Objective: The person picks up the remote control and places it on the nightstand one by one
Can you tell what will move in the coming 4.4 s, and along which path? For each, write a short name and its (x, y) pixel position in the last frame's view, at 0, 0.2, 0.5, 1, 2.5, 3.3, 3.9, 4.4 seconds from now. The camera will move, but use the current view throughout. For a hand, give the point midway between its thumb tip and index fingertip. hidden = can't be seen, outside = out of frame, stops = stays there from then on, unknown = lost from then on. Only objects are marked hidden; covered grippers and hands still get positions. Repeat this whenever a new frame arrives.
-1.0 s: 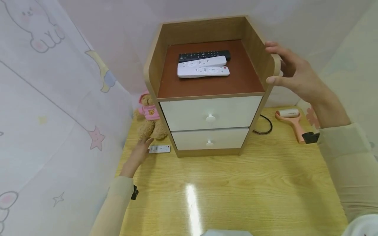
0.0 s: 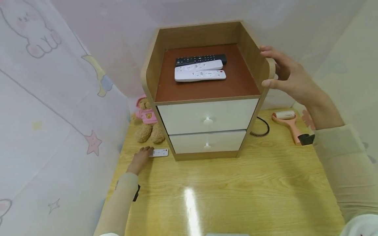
white remote control with red button: (155, 153) (155, 153) (155, 153) (155, 153) (132, 138) (103, 117) (102, 97) (112, 81)
left hand: (145, 153) (146, 153) (146, 153) (146, 154) (121, 144) (96, 123) (92, 106) (101, 92)

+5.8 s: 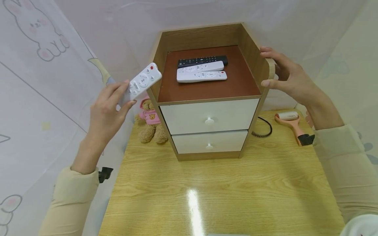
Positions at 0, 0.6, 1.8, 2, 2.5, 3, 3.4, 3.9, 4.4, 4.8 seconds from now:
white remote control with red button: (141, 84) (143, 73) (194, 79) (196, 80) (195, 83) stops
left hand: (127, 92) (128, 82) (178, 82) (180, 83) (181, 86) (181, 87) stops

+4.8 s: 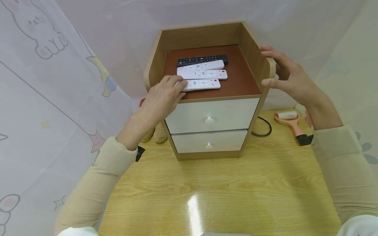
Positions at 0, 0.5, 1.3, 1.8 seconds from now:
left hand: (181, 88) (172, 78) (158, 76) unknown

